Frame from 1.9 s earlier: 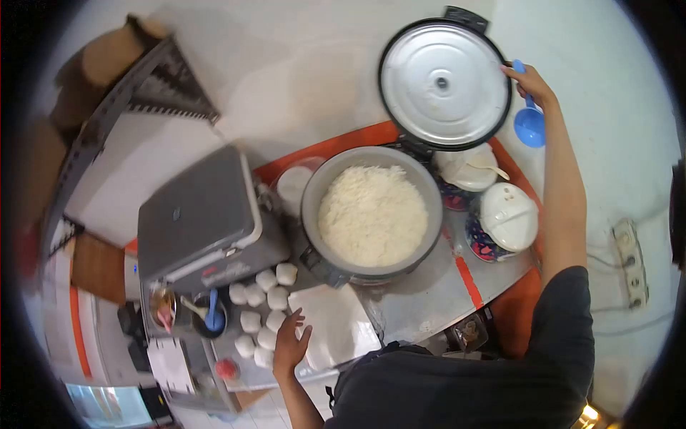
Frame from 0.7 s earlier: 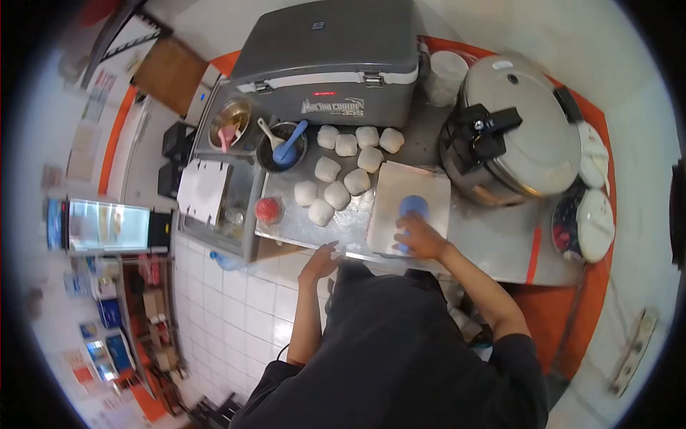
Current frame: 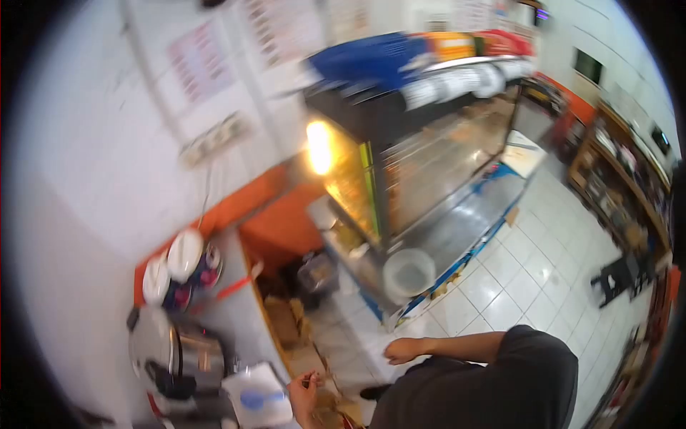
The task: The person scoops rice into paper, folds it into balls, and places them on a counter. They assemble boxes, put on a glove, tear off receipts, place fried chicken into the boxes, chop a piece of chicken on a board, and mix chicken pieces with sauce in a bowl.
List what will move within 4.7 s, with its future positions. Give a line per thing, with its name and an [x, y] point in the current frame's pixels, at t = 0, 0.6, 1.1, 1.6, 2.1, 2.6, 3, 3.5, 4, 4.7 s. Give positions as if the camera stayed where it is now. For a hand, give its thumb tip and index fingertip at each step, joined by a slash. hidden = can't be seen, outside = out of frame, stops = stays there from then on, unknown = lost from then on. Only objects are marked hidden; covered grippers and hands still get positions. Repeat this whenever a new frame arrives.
red paper takeaway box: hidden hidden [499, 45] [489, 40] [503, 13] [562, 77] [564, 132] [550, 152] [547, 168] [539, 176]
left hand: [316, 378]/[317, 377] [554, 37]/[547, 31] [510, 33]/[497, 29] [504, 33]/[500, 37] [521, 4]/[515, 2] [573, 91]/[572, 86] [566, 136]/[562, 133] [559, 158]/[553, 155] [555, 172]/[552, 168] [547, 187]/[539, 181]
right hand: [390, 365]/[394, 359] [554, 263]/[555, 266] [563, 262]/[561, 265] [560, 190]/[558, 193] [552, 117]/[550, 118] [575, 92]/[567, 85] [543, 154]/[537, 151] [548, 146]/[539, 143] [546, 164]/[538, 162] [538, 160]/[528, 162]

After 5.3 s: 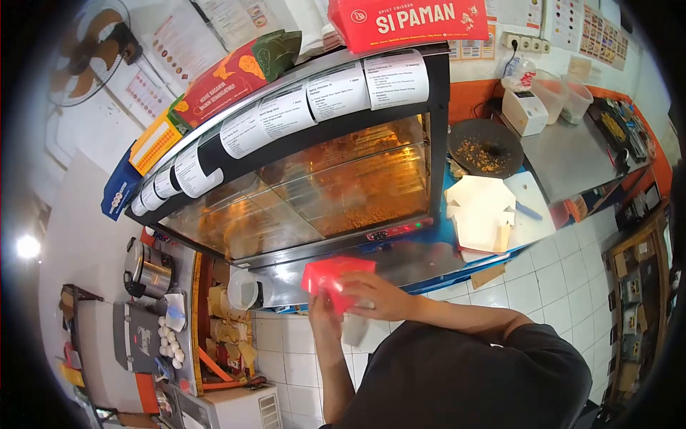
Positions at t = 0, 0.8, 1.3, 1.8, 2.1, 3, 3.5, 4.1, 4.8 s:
red paper takeaway box: [339, 283] [364, 279] [410, 247] stops
red paper takeaway box: [481, 216] [481, 216] [495, 222] [511, 215] [444, 264] [322, 324] [317, 311] [308, 289] [351, 258]
left hand: [321, 290]/[322, 278] [383, 305]/[386, 307] [391, 272]/[394, 261] [503, 289]/[500, 267] [438, 322]/[438, 292] [297, 348]/[297, 337] [300, 309]/[303, 304] [314, 288]/[319, 286] [319, 302]/[317, 287]
right hand: [352, 313]/[343, 291] [443, 264]/[448, 257] [507, 250]/[506, 247] [523, 279]/[524, 252] [488, 268]/[487, 242] [340, 310]/[339, 298] [323, 331]/[315, 309] [326, 296]/[321, 273] [372, 274]/[373, 274]

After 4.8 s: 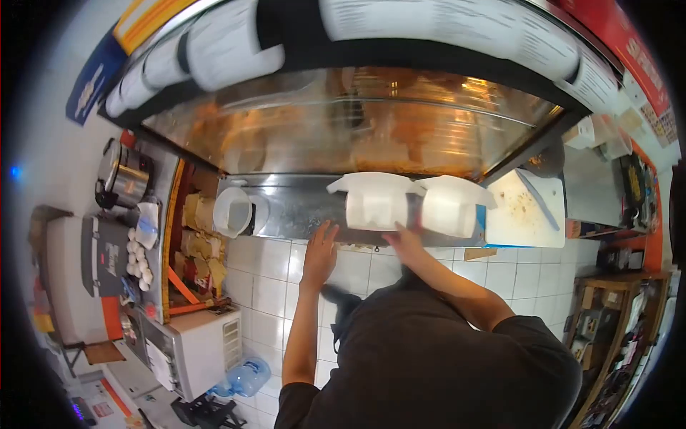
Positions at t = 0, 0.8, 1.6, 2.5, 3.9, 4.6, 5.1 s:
paper-wrapped rice ball: hidden [123, 298] [121, 276] [177, 323] [356, 201] [401, 205] hidden
paper-wrapped rice ball: hidden [127, 291] [139, 278] [189, 317] [425, 202] [441, 215] hidden
clear plastic glove: hidden hidden hidden hidden [505, 149] [487, 130] [575, 252]
left hand: [333, 248]/[335, 231] [205, 343]/[198, 339] [147, 288]/[139, 283] [196, 324]/[190, 303] [360, 209]/[359, 187] [433, 276]/[429, 259] [578, 255]/[587, 245]
right hand: [395, 227]/[393, 226] [178, 273]/[180, 272] [152, 286]/[152, 276] [194, 308]/[193, 303] [418, 206]/[430, 194] [479, 131]/[476, 123] [580, 269]/[582, 268]

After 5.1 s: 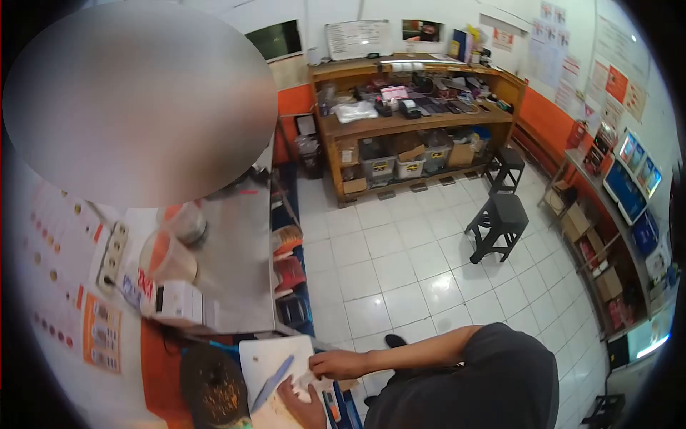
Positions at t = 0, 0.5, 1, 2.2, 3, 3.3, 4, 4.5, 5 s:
clear plastic glove: [307, 381] [398, 228] [416, 176] [436, 100] [439, 100] [431, 101] [403, 99] [382, 126] [377, 115]
left hand: [309, 389]/[293, 382] [393, 232]/[393, 223] [414, 178]/[411, 171] [446, 101]/[445, 101] [443, 95]/[443, 96] [432, 95]/[427, 90] [396, 98]/[395, 97] [379, 129]/[375, 129] [367, 123]/[363, 124]
right hand: [325, 376]/[322, 377] [416, 220]/[412, 217] [427, 177]/[429, 163] [442, 95]/[434, 97] [439, 96]/[435, 97] [428, 98]/[429, 102] [399, 98]/[398, 97] [411, 111]/[412, 107] [414, 112]/[415, 112]

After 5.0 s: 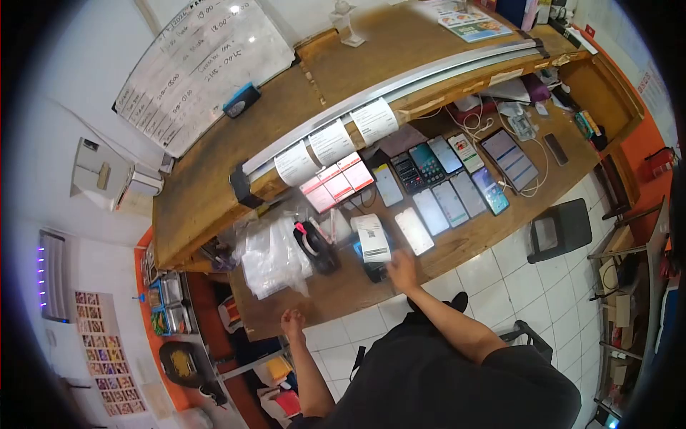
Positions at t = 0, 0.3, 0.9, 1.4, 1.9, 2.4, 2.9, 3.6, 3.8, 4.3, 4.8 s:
clear plastic glove: [298, 285] [298, 285] [298, 285] [298, 285] [298, 285] [298, 285] [298, 285] [298, 285] [298, 285] [311, 283] [275, 361]
long receipt with QR code: [371, 238] [361, 288] [387, 272] [459, 237] [473, 254] [462, 183] [428, 135] [408, 106] [408, 107] [411, 102] [411, 102]
short paper order slip: hidden hidden hidden hidden hidden [450, 234] [457, 202] [384, 281] hidden hidden hidden
left hand: [295, 311]/[289, 309] [341, 298]/[339, 294] [383, 274]/[381, 258] [441, 242]/[436, 237] [446, 250]/[444, 246] [434, 196]/[435, 196] [437, 167]/[446, 174] [371, 248]/[365, 245] [327, 291]/[323, 294] [299, 279]/[297, 285] [287, 383]/[277, 380]
right hand: [388, 263]/[392, 262] [371, 304]/[367, 290] [406, 279]/[402, 266] [460, 232]/[455, 225] [470, 242]/[461, 235] [485, 171]/[474, 162] [424, 95]/[418, 94] [426, 98]/[415, 89] [420, 95]/[407, 86] [408, 217]/[407, 216] [294, 342]/[282, 339]

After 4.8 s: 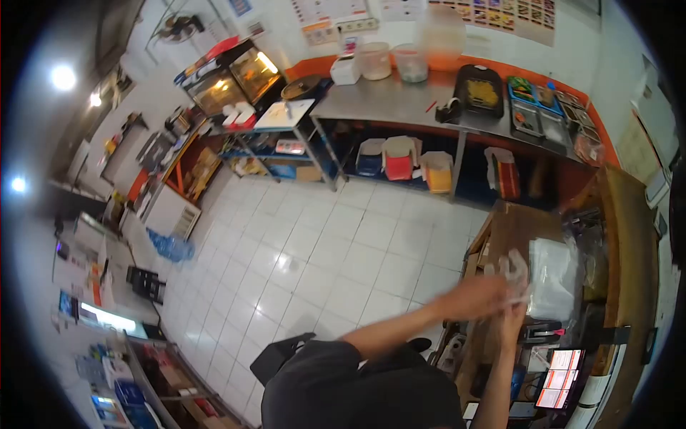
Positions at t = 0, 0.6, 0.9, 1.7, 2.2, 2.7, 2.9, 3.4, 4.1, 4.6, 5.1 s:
clear plastic glove: [510, 279] [550, 412] outside outside outside outside outside outside outside [535, 418] [568, 375]
short paper order slip: hidden hidden outside outside outside outside outside outside outside outside [525, 414]
left hand: [496, 295]/[502, 283] outside outside outside outside outside outside outside outside [522, 423]/[526, 418] [523, 407]/[553, 387]
right hand: [507, 299]/[513, 284] outside/[561, 400] outside outside unknown

